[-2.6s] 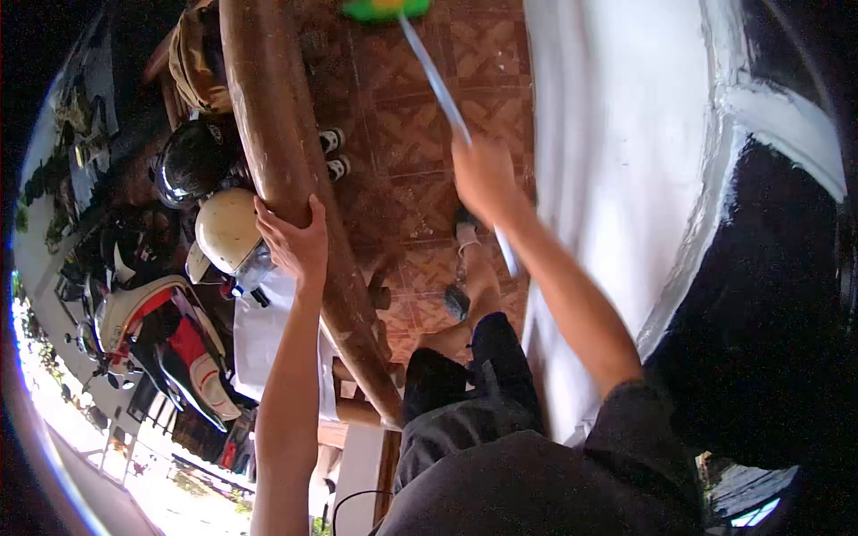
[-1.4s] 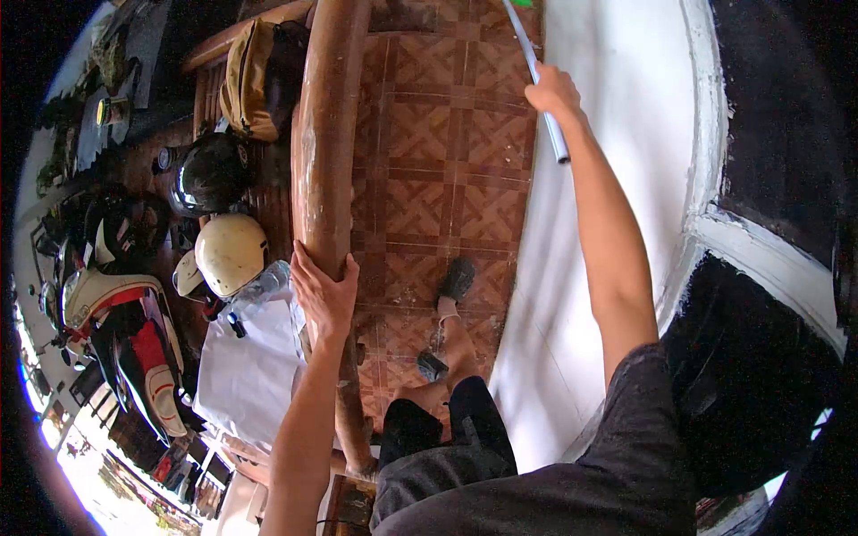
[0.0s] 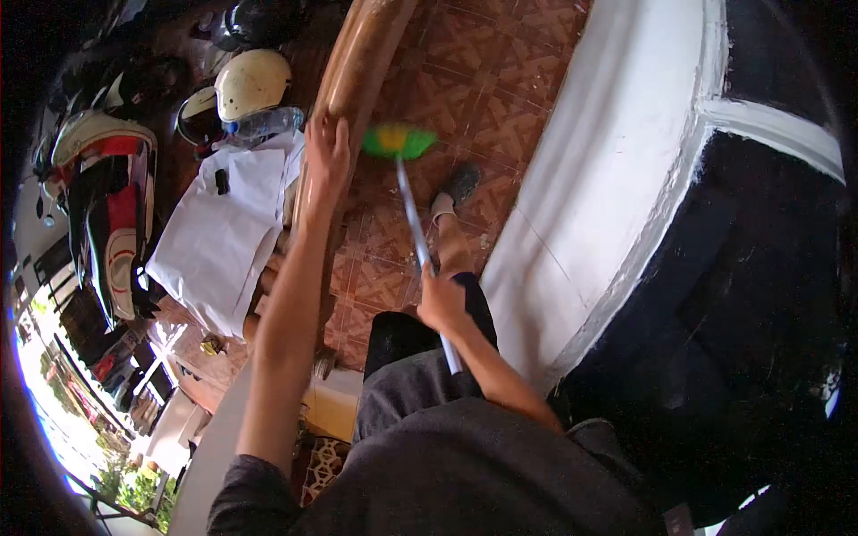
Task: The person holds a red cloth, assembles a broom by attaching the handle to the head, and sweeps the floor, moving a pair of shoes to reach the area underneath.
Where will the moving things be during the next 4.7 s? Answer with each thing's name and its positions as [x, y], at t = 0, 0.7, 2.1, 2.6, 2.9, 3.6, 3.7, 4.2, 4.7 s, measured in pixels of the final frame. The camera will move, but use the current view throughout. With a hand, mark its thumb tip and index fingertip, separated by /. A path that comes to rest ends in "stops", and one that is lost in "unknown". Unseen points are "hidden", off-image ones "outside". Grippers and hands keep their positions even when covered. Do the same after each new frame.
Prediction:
green broom with silver handle: [413, 221] [400, 271] [412, 314] [380, 329] [364, 356] [397, 348] [405, 315] [366, 399] [405, 348]
left hand: [344, 120]/[325, 105] [334, 391]/[332, 383] [441, 407]/[444, 404] [345, 426]/[348, 421] [279, 415]/[279, 409] [295, 390]/[286, 380] [293, 396]/[286, 386] [243, 373]/[243, 365] [213, 349]/[214, 341]
right hand: [427, 296]/[432, 263] [421, 322]/[421, 299] [456, 344]/[454, 331] [405, 345]/[409, 338] [390, 380]/[396, 380] [400, 367]/[401, 374] [405, 329]/[405, 334] [366, 413]/[363, 421] [402, 356]/[397, 356]

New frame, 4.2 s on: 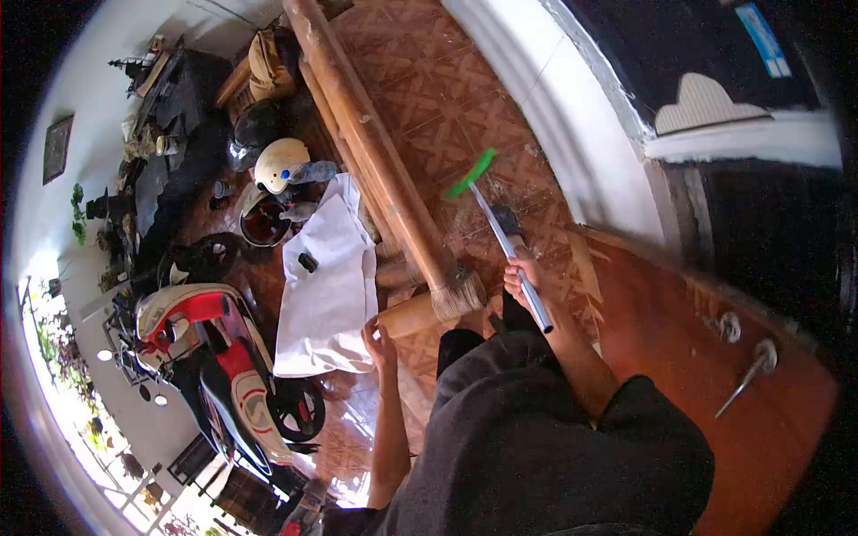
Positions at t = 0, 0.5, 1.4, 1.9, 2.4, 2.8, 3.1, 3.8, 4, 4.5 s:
green broom with silver handle: [497, 230] [500, 184] [528, 297] [498, 381] [499, 331] [486, 335] [486, 390] [485, 332] [483, 384] [497, 363]
left hand: [381, 327]/[377, 320] [349, 346]/[347, 338] [346, 369]/[348, 366] [321, 393]/[322, 386] [337, 377]/[342, 366] [364, 395]/[370, 380] [415, 412]/[421, 399] [407, 420]/[409, 405] [424, 419]/[426, 407] [441, 427]/[446, 417]
right hand: [512, 253]/[516, 264] [507, 196]/[505, 201] [532, 312]/[527, 314] [483, 393]/[478, 388] [492, 358]/[485, 355] [481, 352]/[477, 353] [476, 420]/[473, 418] [480, 343]/[477, 338] [474, 406]/[476, 394] [486, 389]/[482, 379]

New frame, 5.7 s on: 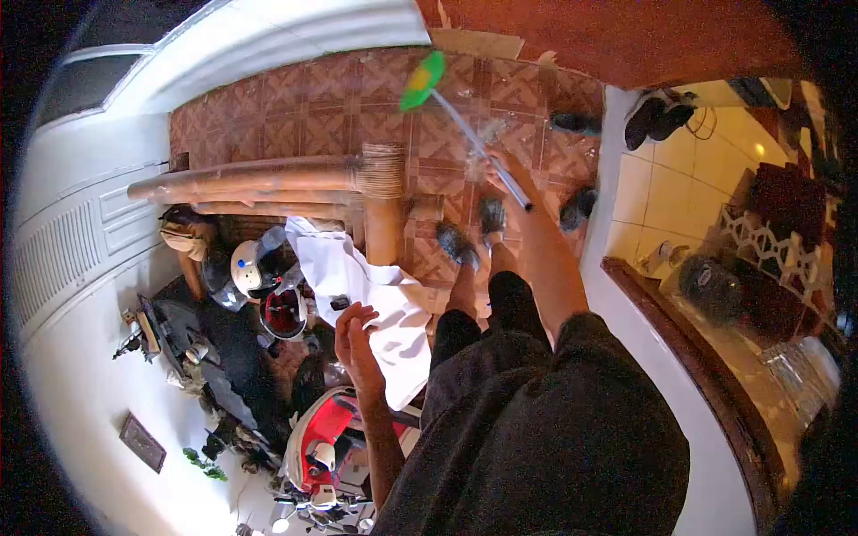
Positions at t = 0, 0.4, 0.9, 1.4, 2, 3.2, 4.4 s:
green broom with silver handle: [469, 137] [530, 221] [499, 142] [548, 214] [593, 133] [597, 211] [670, 243]
left hand: [354, 320]/[359, 305] [359, 298]/[369, 285] [381, 297]/[391, 285] [430, 286]/[438, 273] [499, 276]/[500, 268] [493, 233]/[498, 229] [613, 241]/[628, 224]
right hand: [493, 146]/[488, 156] [544, 249]/[543, 265] [515, 167]/[508, 179] [552, 234]/[544, 238] [574, 155]/[569, 160] [598, 218]/[594, 223] [698, 286]/[699, 295]

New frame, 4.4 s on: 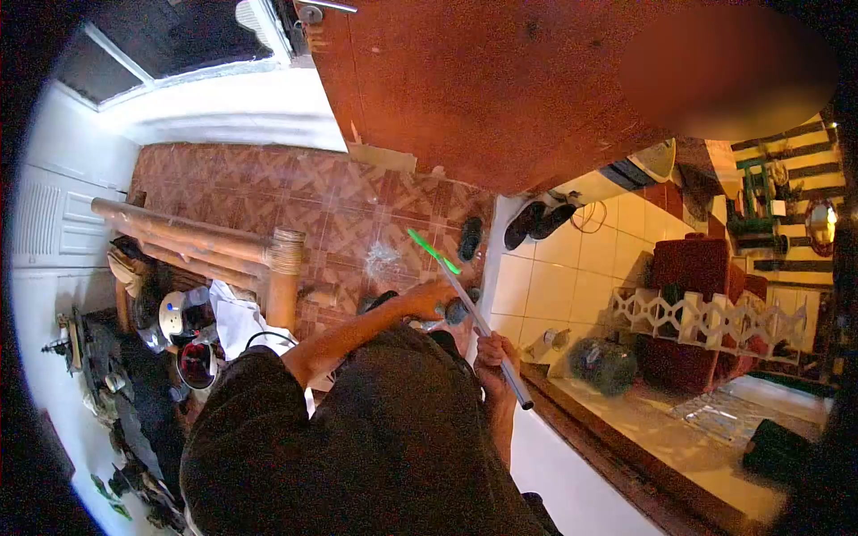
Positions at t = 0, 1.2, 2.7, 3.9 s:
green broom with silver handle: [466, 300] [360, 283] [408, 271] [357, 240]
left hand: [444, 312]/[456, 298] [291, 293]/[293, 288] [237, 259]/[242, 251] [255, 268]/[260, 262]
right hand: [501, 333]/[500, 339] [370, 301]/[376, 313] [429, 285]/[423, 289] [367, 253]/[371, 264]

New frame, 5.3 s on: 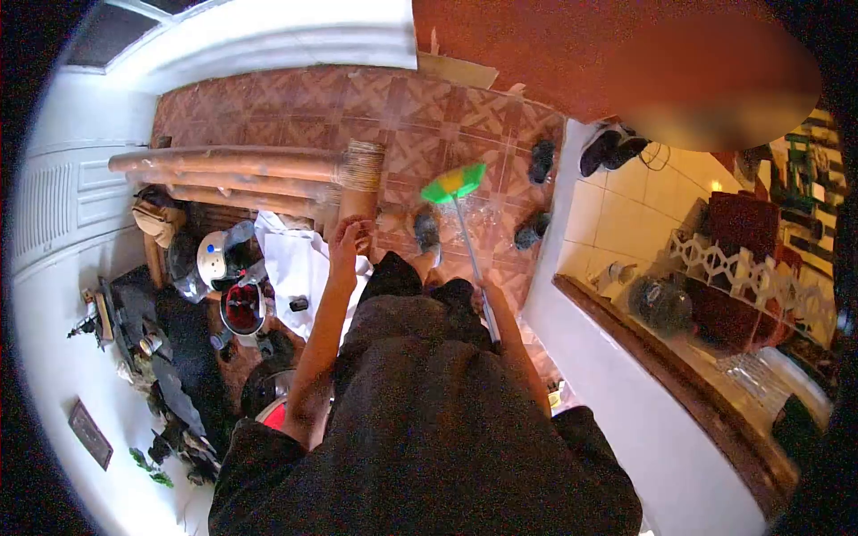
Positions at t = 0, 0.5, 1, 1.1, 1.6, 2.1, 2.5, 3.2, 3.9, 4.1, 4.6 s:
green broom with silver handle: [471, 252] [463, 261] [470, 308] [472, 316] [464, 288] [468, 301] [464, 312] [410, 336] [455, 347] [420, 342] [491, 340]
left hand: [357, 223]/[363, 219] [382, 294]/[389, 290] [382, 310]/[389, 303] [387, 306]/[395, 300] [407, 310]/[410, 300] [417, 307]/[424, 302] [393, 314]/[400, 308] [390, 330]/[394, 319] [382, 343]/[387, 333] [390, 340]/[396, 331] [396, 328]/[403, 322]
right hand: [477, 280]/[477, 287] [460, 282]/[459, 290] [464, 329]/[463, 333] [465, 338]/[463, 339] [456, 308]/[453, 307] [454, 322]/[454, 321] [459, 327]/[459, 322] [413, 361]/[411, 353] [456, 382]/[455, 371] [426, 367]/[428, 357] [490, 366]/[494, 354]

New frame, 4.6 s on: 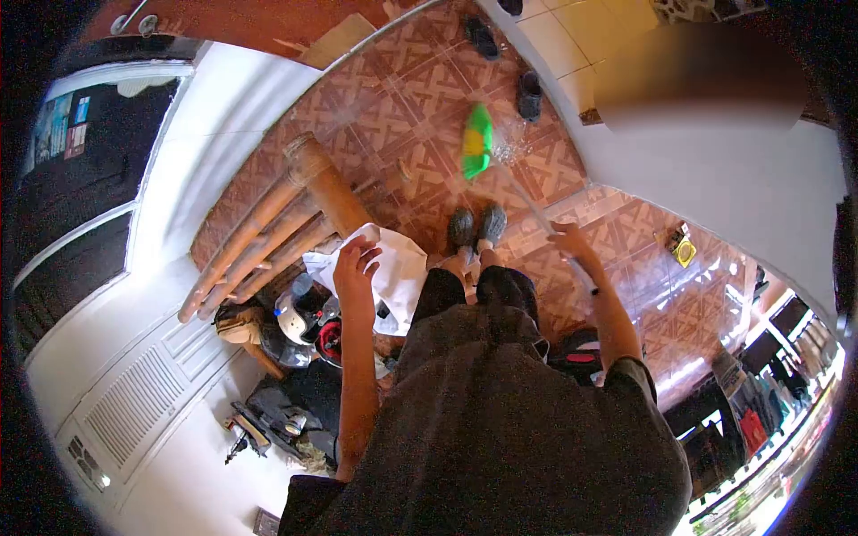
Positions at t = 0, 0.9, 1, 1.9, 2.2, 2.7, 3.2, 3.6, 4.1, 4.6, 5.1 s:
green broom with silver handle: [532, 210] [529, 201] [541, 206] [423, 86] [403, 51] [468, 23] [480, 60] [469, 73] [459, 67] [462, 71] [459, 63]
black clog shoe: [481, 38] [481, 38] [481, 38] [481, 38] [481, 38] [481, 38] [481, 38] [481, 38] [468, 41] [456, 54] [456, 54]
black clog shoe: [530, 95] [530, 95] [530, 95] [530, 95] [530, 95] [530, 95] [530, 95] [530, 95] [530, 95] [532, 94] [503, 79]
left hand: [354, 249]/[363, 240] [356, 241]/[363, 231] [371, 228]/[378, 219] [426, 107]/[412, 67] [413, 51]/[403, 56] [446, 20]/[440, 19] [461, 51]/[458, 52] [464, 67]/[458, 70] [458, 64]/[454, 65] [460, 68]/[457, 69] [456, 59]/[454, 62]
right hand: [550, 239]/[550, 225] [534, 227]/[533, 223] [555, 242]/[551, 236] [429, 83]/[431, 103] [392, 19]/[387, 37] [552, 30]/[546, 38] [527, 76]/[529, 81] [507, 61]/[509, 61] [473, 44]/[478, 43] [511, 70]/[520, 65] [490, 68]/[491, 66]

